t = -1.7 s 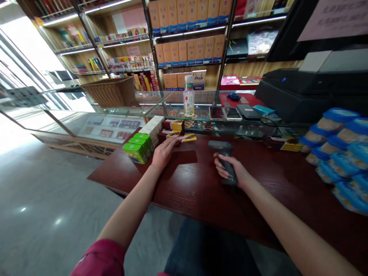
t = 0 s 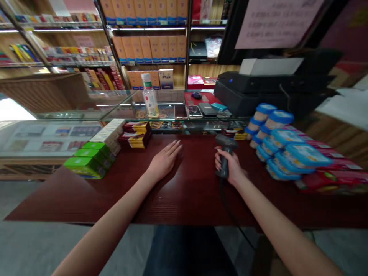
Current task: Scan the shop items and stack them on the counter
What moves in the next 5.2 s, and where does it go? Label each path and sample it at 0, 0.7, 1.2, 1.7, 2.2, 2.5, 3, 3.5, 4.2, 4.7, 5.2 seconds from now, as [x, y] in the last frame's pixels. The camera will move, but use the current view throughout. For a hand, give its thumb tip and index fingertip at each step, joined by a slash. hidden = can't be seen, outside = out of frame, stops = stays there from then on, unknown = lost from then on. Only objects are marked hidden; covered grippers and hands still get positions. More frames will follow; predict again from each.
black barcode scanner: [225, 153] [249, 155] [235, 158] [235, 160] [201, 158] [180, 157] [183, 157] [183, 157] [246, 147] [248, 146] [218, 158]
brown and yellow snack packet: [237, 132] [235, 133] [214, 138] [211, 137] [147, 137] [141, 135] [134, 136] [131, 135] stops
brown and yellow snack packet: hidden hidden [233, 133] [233, 133] [233, 133] [233, 133] [233, 133] [233, 133] [233, 133] [233, 133] [190, 143]
left hand: [174, 157]/[182, 146] [226, 140]/[231, 136] [205, 140]/[205, 140] [202, 141]/[203, 139] [133, 144]/[137, 138] [125, 145]/[131, 137] [128, 148]/[133, 133] [136, 150]/[140, 136] [218, 149]/[226, 138] [224, 138]/[229, 134] [182, 144]/[183, 141]
right hand: [217, 150]/[217, 150] [243, 148]/[243, 150] [228, 156]/[227, 156] [229, 157]/[227, 157] [193, 155]/[191, 154] [172, 154]/[171, 154] [176, 154]/[173, 155] [176, 155]/[174, 154] [240, 143]/[241, 143] [243, 139]/[244, 142] [210, 156]/[207, 155]

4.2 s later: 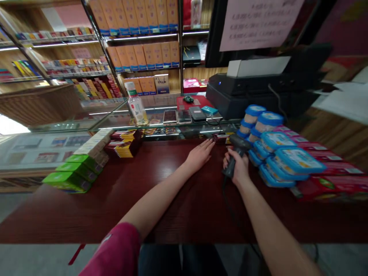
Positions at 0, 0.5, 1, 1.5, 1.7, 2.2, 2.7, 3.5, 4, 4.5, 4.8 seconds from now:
black barcode scanner: [235, 153] [238, 152] [203, 167] [182, 164] [182, 165] [182, 170] [181, 170] [213, 160] [239, 158] [219, 166] [176, 170]
brown and yellow snack packet: [223, 136] [224, 137] [178, 150] [166, 146] [167, 147] [125, 144] [121, 146] [118, 143] stops
brown and yellow snack packet: hidden hidden [225, 139] [225, 139] [225, 139] [225, 139] [225, 139] [225, 139] [229, 137] [186, 141] [161, 143]
left hand: [209, 155]/[217, 143] [216, 142]/[221, 138] [171, 152]/[172, 148] [161, 151]/[161, 146] [160, 152]/[162, 146] [115, 152]/[121, 146] [117, 159]/[125, 145] [141, 159]/[146, 142] [222, 143]/[229, 138] [180, 149]/[182, 145] [160, 153]/[162, 149]
right hand: [228, 149]/[230, 149] [232, 145]/[234, 147] [194, 165]/[194, 164] [174, 163]/[176, 163] [173, 164]/[175, 165] [173, 167]/[173, 167] [172, 167]/[172, 168] [205, 156]/[208, 155] [234, 150]/[234, 152] [213, 165]/[210, 163] [166, 171]/[170, 170]

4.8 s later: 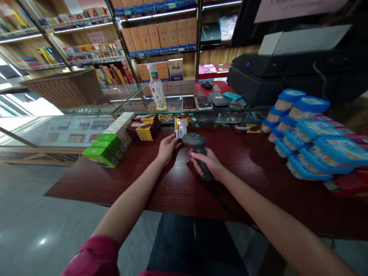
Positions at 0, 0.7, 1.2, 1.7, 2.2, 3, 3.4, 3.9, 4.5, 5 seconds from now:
black barcode scanner: [199, 153] [197, 151] [197, 152] [197, 153] [239, 142] [265, 139] [224, 150] [195, 152] [199, 154] [200, 156]
brown and yellow snack packet: [181, 127] [174, 123] [139, 123] [139, 125] [139, 123] [139, 123] [139, 123] [139, 123] [139, 123] hidden
brown and yellow snack packet: [247, 128] [247, 128] [247, 128] [247, 128] [247, 128] [240, 126] [192, 141] [178, 132] [168, 120] [138, 123]
left hand: [179, 137]/[181, 134] [170, 135]/[172, 129] [132, 136]/[137, 127] [142, 139]/[145, 127] [177, 143]/[183, 131] [233, 131]/[234, 129] [187, 138]/[190, 137] [177, 136]/[177, 131] [163, 130]/[163, 122] [135, 132]/[141, 128]
right hand: [190, 153]/[192, 152] [190, 149]/[189, 150] [189, 150]/[188, 151] [189, 149]/[187, 150] [229, 141]/[232, 138] [256, 137]/[255, 135] [217, 150]/[213, 147] [187, 155]/[190, 154] [189, 156]/[190, 153] [191, 155]/[191, 153]

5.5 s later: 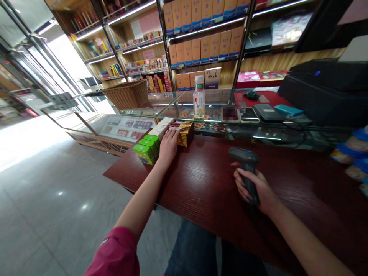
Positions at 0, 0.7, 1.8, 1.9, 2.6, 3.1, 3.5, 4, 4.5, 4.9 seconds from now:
black barcode scanner: [248, 172] [300, 184] outside [335, 217] [245, 173] [245, 174] [246, 176] [253, 178] outside outside
blue-lidded snack tub: outside outside [273, 157] [242, 153] [208, 150] [201, 151] [174, 150] [169, 145] stops
left hand: [174, 140]/[179, 131] [186, 140]/[190, 127] [278, 162]/[274, 150] [243, 158]/[240, 149] [206, 152]/[207, 145] [200, 158]/[206, 153] [175, 157]/[178, 149] [172, 149]/[172, 141] [334, 195]/outside outside
right hand: [236, 169]/[233, 166] [285, 179]/[281, 172] [367, 241]/[351, 225] [319, 211]/[305, 200] [238, 171]/[234, 171] [238, 173]/[232, 172] [238, 173]/[231, 172] [245, 175]/[238, 171] outside outside

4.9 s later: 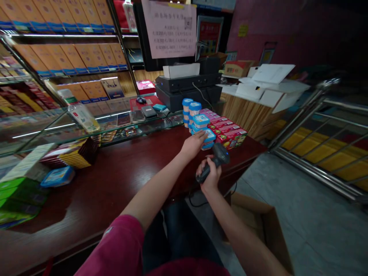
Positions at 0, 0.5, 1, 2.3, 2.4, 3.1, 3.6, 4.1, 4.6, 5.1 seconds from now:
black barcode scanner: [213, 162] [173, 158] [142, 157] [141, 160] [142, 160] [166, 148] [214, 161] [175, 158] [138, 158] [139, 159]
blue-lidded snack tub: [207, 136] [140, 150] [120, 156] [47, 174] [50, 173] [47, 172] stops
blue-lidded snack tub: [208, 145] [208, 145] [208, 145] [208, 145] [208, 145] [208, 145] [208, 144] [147, 150] [116, 158] [113, 157]
left hand: [204, 142]/[209, 135] [136, 153]/[137, 149] [113, 159]/[116, 154] [54, 177]/[55, 169] [54, 177]/[55, 169] [106, 159]/[105, 146] [208, 148]/[210, 140] [143, 155]/[145, 149] [112, 163]/[114, 157] [108, 164]/[109, 155]
right hand: [207, 158]/[210, 158] [168, 157]/[164, 158] [137, 155]/[137, 161] [133, 158]/[134, 162] [134, 158]/[134, 162] [160, 148]/[161, 145] [207, 157]/[210, 157] [169, 157]/[169, 155] [132, 158]/[134, 161] [133, 159]/[134, 161]

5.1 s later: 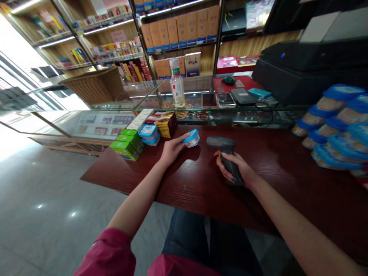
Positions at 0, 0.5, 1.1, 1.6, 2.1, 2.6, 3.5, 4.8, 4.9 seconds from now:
black barcode scanner: [227, 157] [227, 160] [231, 159] outside outside [255, 162] [236, 163] outside outside
blue-lidded snack tub: [191, 139] [157, 131] [166, 139] stops
blue-lidded snack tub: [359, 138] [359, 138] [359, 138] [359, 138] outside [212, 138] [187, 130] [173, 134] [173, 134]
left hand: [187, 144]/[190, 135] [158, 141]/[160, 130] [168, 141]/[168, 139] [288, 156]/[297, 140] [353, 144]/outside [210, 142]/[208, 135] [184, 138]/[186, 128] [318, 160]/[346, 143] [341, 160]/outside
right hand: [222, 154]/[217, 155] [221, 155]/[216, 156] [224, 155]/[220, 155] [352, 188]/[360, 186] outside [250, 157]/[239, 158] [228, 158]/[223, 159] [350, 185]/[360, 186] [359, 190]/[364, 189]

